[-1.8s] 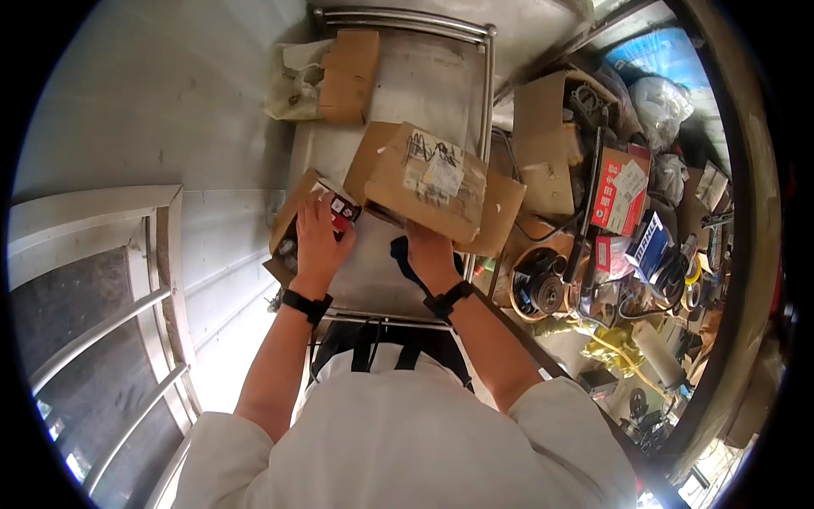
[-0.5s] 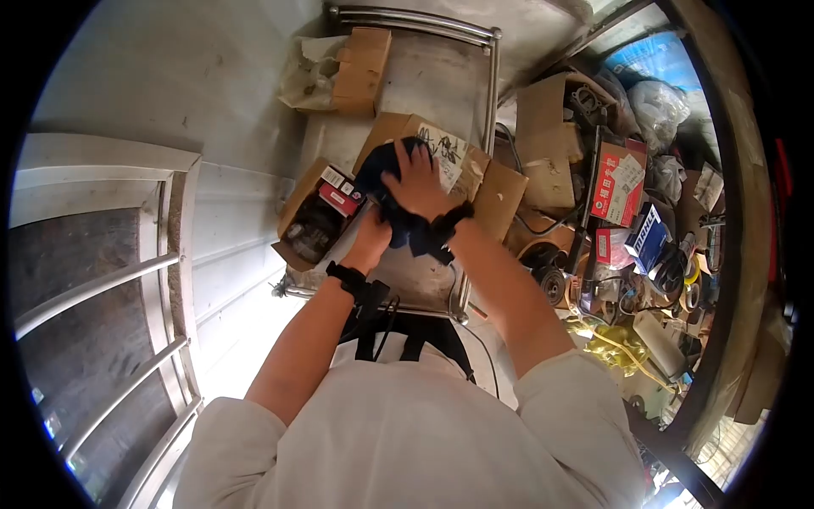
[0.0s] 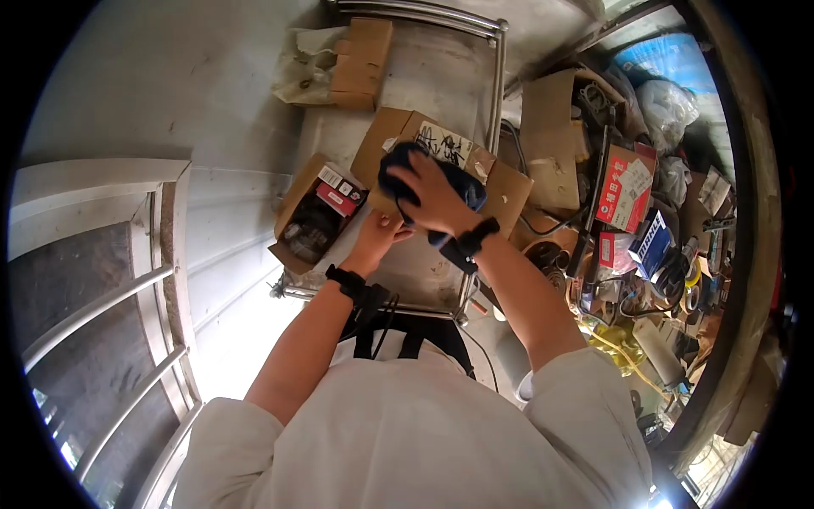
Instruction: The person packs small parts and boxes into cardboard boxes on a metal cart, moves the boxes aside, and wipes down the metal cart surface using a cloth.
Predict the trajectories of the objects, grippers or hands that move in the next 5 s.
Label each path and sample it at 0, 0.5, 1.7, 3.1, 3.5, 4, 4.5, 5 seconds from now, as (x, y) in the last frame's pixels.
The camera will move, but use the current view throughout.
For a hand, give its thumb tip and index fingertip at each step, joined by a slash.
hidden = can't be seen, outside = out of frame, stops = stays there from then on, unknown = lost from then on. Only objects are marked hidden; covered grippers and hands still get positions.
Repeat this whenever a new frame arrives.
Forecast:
dark blue cloth: (426, 182) (450, 197) (476, 197) (499, 169) (458, 204) (480, 234) (461, 287) (508, 270)
cardboard box with scribbled white label: (439, 174) (440, 178) (423, 159) (437, 169) (444, 162) (432, 169) (431, 192) (426, 194)
left hand: (403, 214)/(401, 206) (394, 208)/(395, 206) (457, 232)/(453, 192) (425, 191)/(423, 176) (442, 183)/(433, 174) (416, 234)/(418, 208) (371, 178)/(372, 180) (375, 178)/(365, 162)
right hand: (404, 202)/(392, 167) (430, 208)/(433, 173) (492, 228)/(489, 196) (478, 162)/(508, 149) (434, 236)/(449, 212) (483, 209)/(504, 198) (472, 267)/(482, 254) (522, 250)/(532, 244)

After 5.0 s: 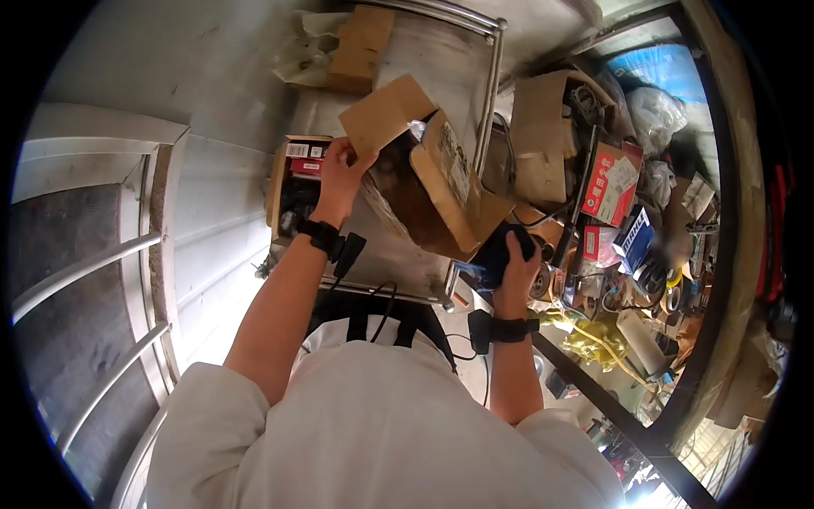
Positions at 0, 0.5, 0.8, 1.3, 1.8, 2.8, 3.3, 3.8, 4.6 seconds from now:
dark blue cloth: (497, 255) (442, 175) (416, 181) (409, 168) (397, 189) (587, 271) (508, 283) (440, 217) (418, 221)
cardboard box with scribbled white label: (420, 176) (388, 186) (379, 191) (391, 219) (406, 253) (404, 196) (402, 190) (421, 168) (418, 155)
left hand: (371, 157)/(361, 141) (370, 227)/(377, 217) (373, 240)/(380, 229) (385, 253)/(392, 241) (394, 280)/(400, 268) (341, 224)/(332, 198) (372, 228)/(371, 222) (401, 196)/(401, 191) (400, 165)/(395, 165)
right hand: (512, 235)/(520, 231) (440, 199)/(445, 154) (406, 204)/(402, 169) (400, 196)/(367, 189) (393, 233)/(363, 229) (596, 293)/(625, 271) (521, 303)/(538, 273) (406, 242)/(418, 212) (453, 196)/(439, 180)

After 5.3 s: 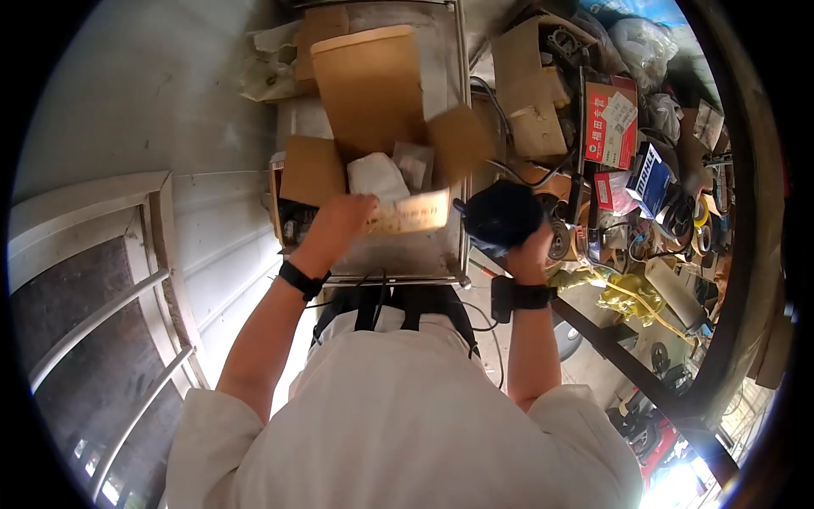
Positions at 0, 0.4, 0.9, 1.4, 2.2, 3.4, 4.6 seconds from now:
dark blue cloth: (500, 214) (498, 211) (465, 209) (466, 228) (418, 121) (359, 111) (428, 136)
cardboard box with scribbled white label: (384, 159) (385, 188) (379, 182) (377, 204) (363, 215) (285, 232) (285, 232)
plain cardboard box with plastic wrap: (305, 43) (305, 43) (305, 43) (305, 43) (305, 43) (325, 48) (378, 58)
left hand: (372, 213)/(371, 209) (374, 255)/(381, 246) (323, 166)/(300, 130) (330, 181)/(340, 164) (323, 184)/(314, 145) (340, 193)/(324, 156) (339, 94)/(337, 96)
right hand: (531, 200)/(515, 188) (514, 188)/(520, 185) (460, 203)/(484, 190) (470, 219)/(477, 218) (396, 102)/(418, 102) (361, 91)/(366, 80) (403, 85)/(410, 78)

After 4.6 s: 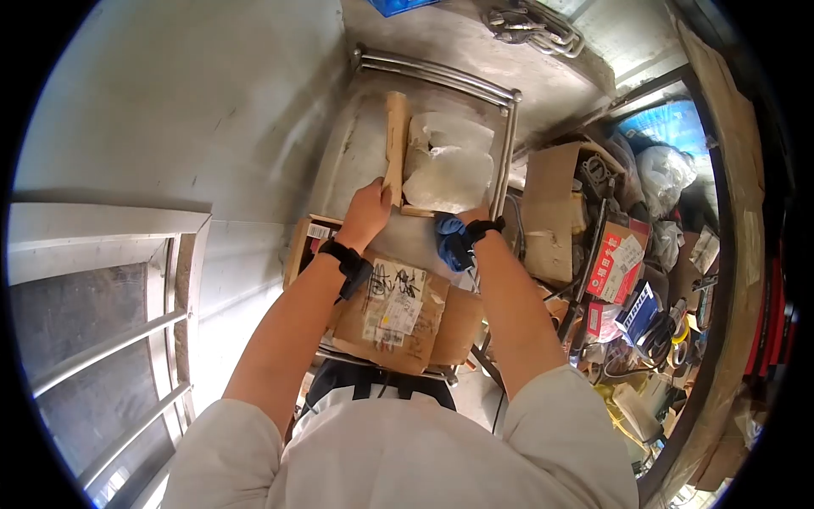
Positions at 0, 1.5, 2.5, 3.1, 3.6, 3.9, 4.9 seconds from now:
dark blue cloth: (453, 241) (471, 338) (471, 338) (367, 254) (378, 299) (443, 243) (340, 258)
plain cardboard box with plastic wrap: (432, 159) (351, 357) (358, 350) (358, 362) (368, 348) (363, 347) (312, 320)
left hand: (389, 188)/(386, 187) (311, 389)/(308, 379) (347, 390)/(357, 380) (344, 390)/(358, 381) (344, 390)/(356, 380) (347, 398)/(351, 378) (287, 343)/(286, 324)
right hand: (445, 190)/(452, 182) (425, 388)/(468, 330) (427, 352)/(455, 313) (344, 314)/(341, 287) (351, 367)/(336, 352) (422, 245)/(422, 226) (334, 307)/(323, 282)

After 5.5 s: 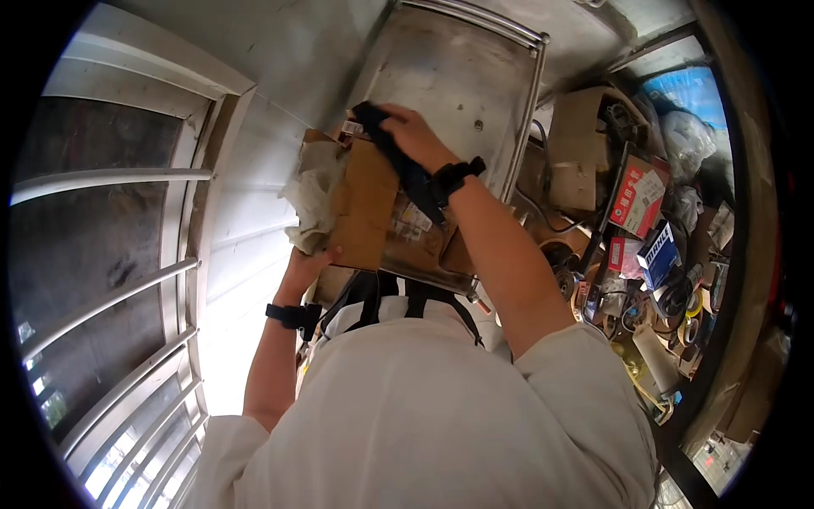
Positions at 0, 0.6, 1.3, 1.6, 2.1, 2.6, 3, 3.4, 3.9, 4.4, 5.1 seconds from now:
dark blue cloth: (401, 159) (401, 198) (423, 217) (524, 149) (435, 114) (447, 117) (478, 100) (372, 97) (475, 82) (377, 91) (386, 66)
plain cardboard box with plastic wrap: (354, 204) (353, 181) (362, 174) (381, 193) (373, 180) (376, 170) (386, 160) stops
left hand: (338, 249)/(329, 225) (330, 217)/(330, 207) (343, 199)/(333, 178) (343, 240)/(354, 179) (344, 224)/(350, 174) (346, 209)/(352, 163) (350, 203)/(362, 158) (348, 204)/(361, 164) (347, 201)/(360, 167) stops
right hand: (386, 121)/(378, 115) (406, 188)/(407, 171) (435, 236)/(427, 221) (534, 143)/(541, 125) (437, 105)/(439, 86) (446, 127)/(435, 106) (485, 89)/(489, 71) (380, 118)/(360, 110) (470, 80)/(474, 66) (381, 108)/(364, 95) (362, 72)/(355, 58)

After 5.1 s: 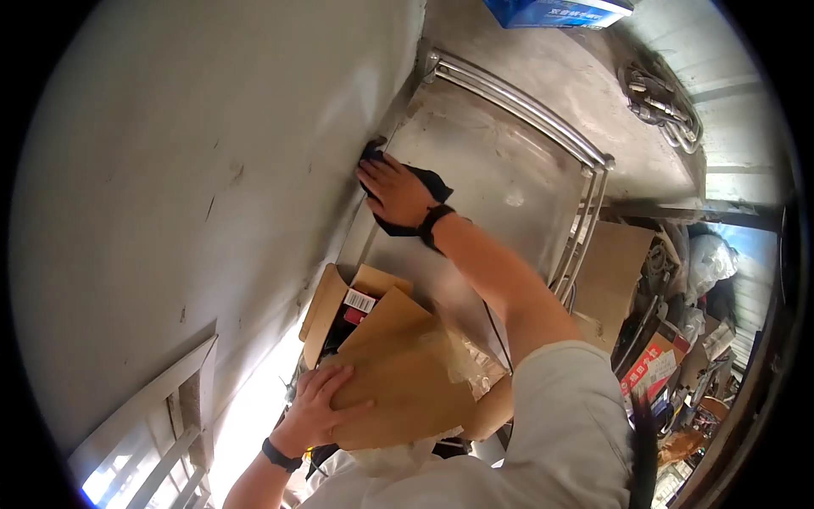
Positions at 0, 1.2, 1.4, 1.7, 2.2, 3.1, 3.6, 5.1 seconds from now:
dark blue cloth: (404, 191) (510, 178) (535, 198) (526, 174) (524, 217) (535, 189) (537, 210) (481, 105)
right hand: (370, 197)/(363, 172) (515, 140)/(524, 129) (551, 167)/(564, 166) (513, 146)/(519, 129) (556, 206)/(564, 206) (539, 155)/(551, 143) (549, 176)/(563, 173) (501, 97)/(496, 80)

